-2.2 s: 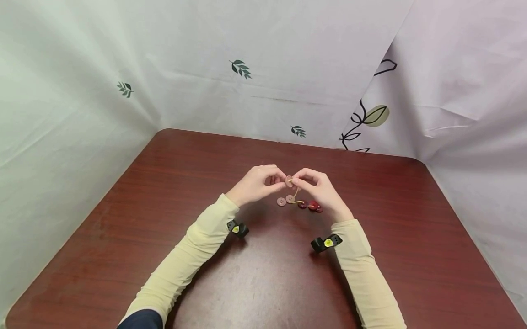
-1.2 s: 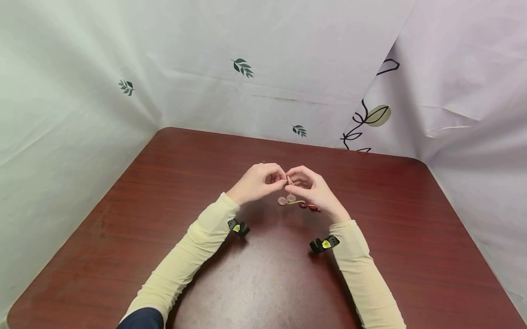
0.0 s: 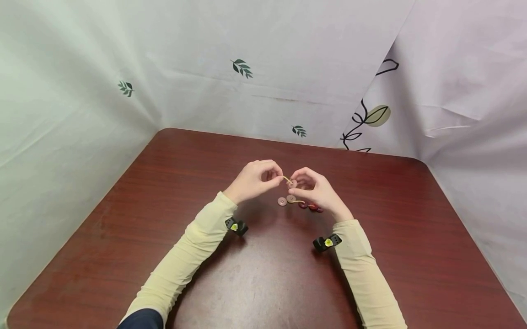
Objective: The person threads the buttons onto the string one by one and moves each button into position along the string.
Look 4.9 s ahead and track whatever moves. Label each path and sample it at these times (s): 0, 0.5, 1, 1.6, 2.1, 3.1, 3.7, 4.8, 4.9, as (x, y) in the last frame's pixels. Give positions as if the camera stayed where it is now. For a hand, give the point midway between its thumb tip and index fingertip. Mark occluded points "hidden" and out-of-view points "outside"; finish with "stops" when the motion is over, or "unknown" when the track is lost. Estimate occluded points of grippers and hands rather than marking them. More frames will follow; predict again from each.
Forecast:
yellow string: (294, 201) (295, 199) (295, 195) (292, 191) (293, 191) (294, 192) (289, 195) (304, 195) (305, 195)
pink round button: (292, 184) (292, 186) (293, 188) (296, 195) (299, 198) (301, 204) stops
right hand: (288, 187) (288, 190) (288, 192) (291, 198) (294, 201) (299, 205) (298, 190) (288, 188) (289, 187)

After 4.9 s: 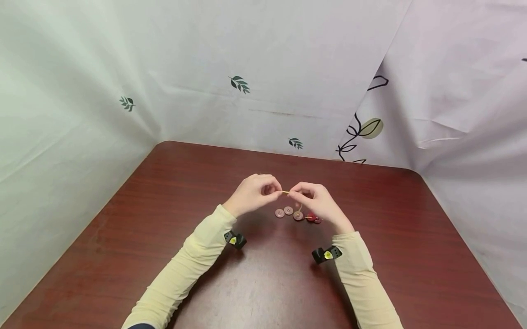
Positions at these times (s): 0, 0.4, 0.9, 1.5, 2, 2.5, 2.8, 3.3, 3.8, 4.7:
pink round button: (280, 213) (280, 213) (280, 213) (279, 214) (278, 217) (280, 218) (280, 212) (280, 203) (280, 200) (285, 193)
left hand: (277, 194) (277, 195) (277, 209) (278, 218) (276, 220) (275, 220) (275, 215) (275, 205) (276, 203) (283, 196)

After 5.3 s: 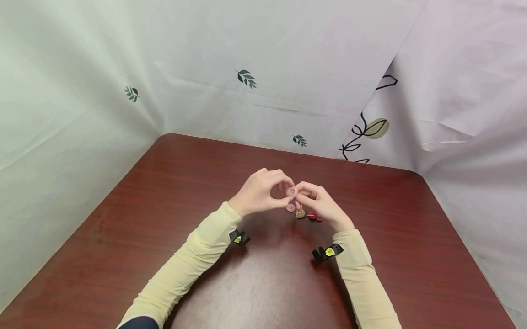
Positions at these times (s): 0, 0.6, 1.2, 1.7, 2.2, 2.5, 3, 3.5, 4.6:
left hand: (289, 194) (290, 195) (289, 195) (288, 189) (289, 184) (288, 182) (288, 182) (288, 183) (292, 186)

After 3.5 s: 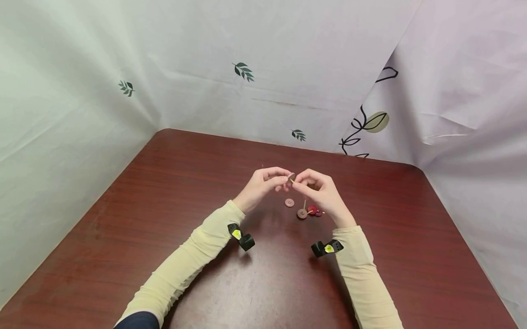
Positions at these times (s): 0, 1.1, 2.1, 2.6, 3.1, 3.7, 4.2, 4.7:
yellow string: (306, 201) (306, 201) (297, 206) (294, 206) (290, 207) (290, 207) (291, 197) (291, 195)
pink round button: (291, 179) (294, 181) (294, 182) (294, 181) (295, 183) (292, 192) (293, 201) (293, 206)
right hand: (292, 186) (292, 187) (290, 189) (291, 187) (292, 186) (289, 194) (287, 204) (289, 209)

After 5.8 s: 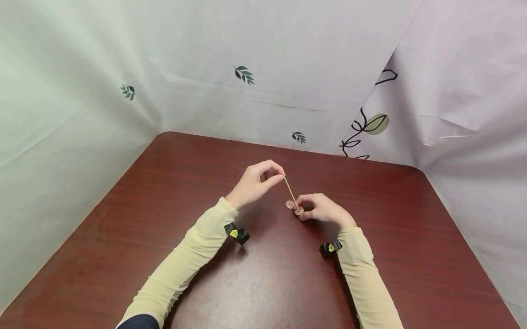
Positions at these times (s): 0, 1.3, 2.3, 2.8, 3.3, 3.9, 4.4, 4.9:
yellow string: (293, 196) (300, 202) (309, 202) (310, 204) (309, 205) (309, 208) stops
pink round button: (290, 204) (290, 204) (290, 204) (291, 205) (284, 208) (279, 215) stops
left hand: (281, 177) (286, 184) (288, 208) (287, 210) (283, 214) (276, 217) (274, 218) (274, 221)
right hand: (295, 216) (287, 191) (296, 192) (295, 194) (294, 196) stops

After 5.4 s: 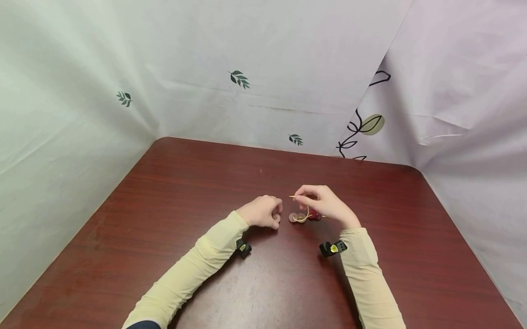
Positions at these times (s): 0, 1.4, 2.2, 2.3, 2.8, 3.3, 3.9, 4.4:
pink round button: (277, 218) (287, 194) (287, 195) (287, 195) (289, 196) stops
left hand: (274, 223) (284, 197) (284, 198) (284, 197) (286, 198) (287, 200) (286, 196) (285, 194)

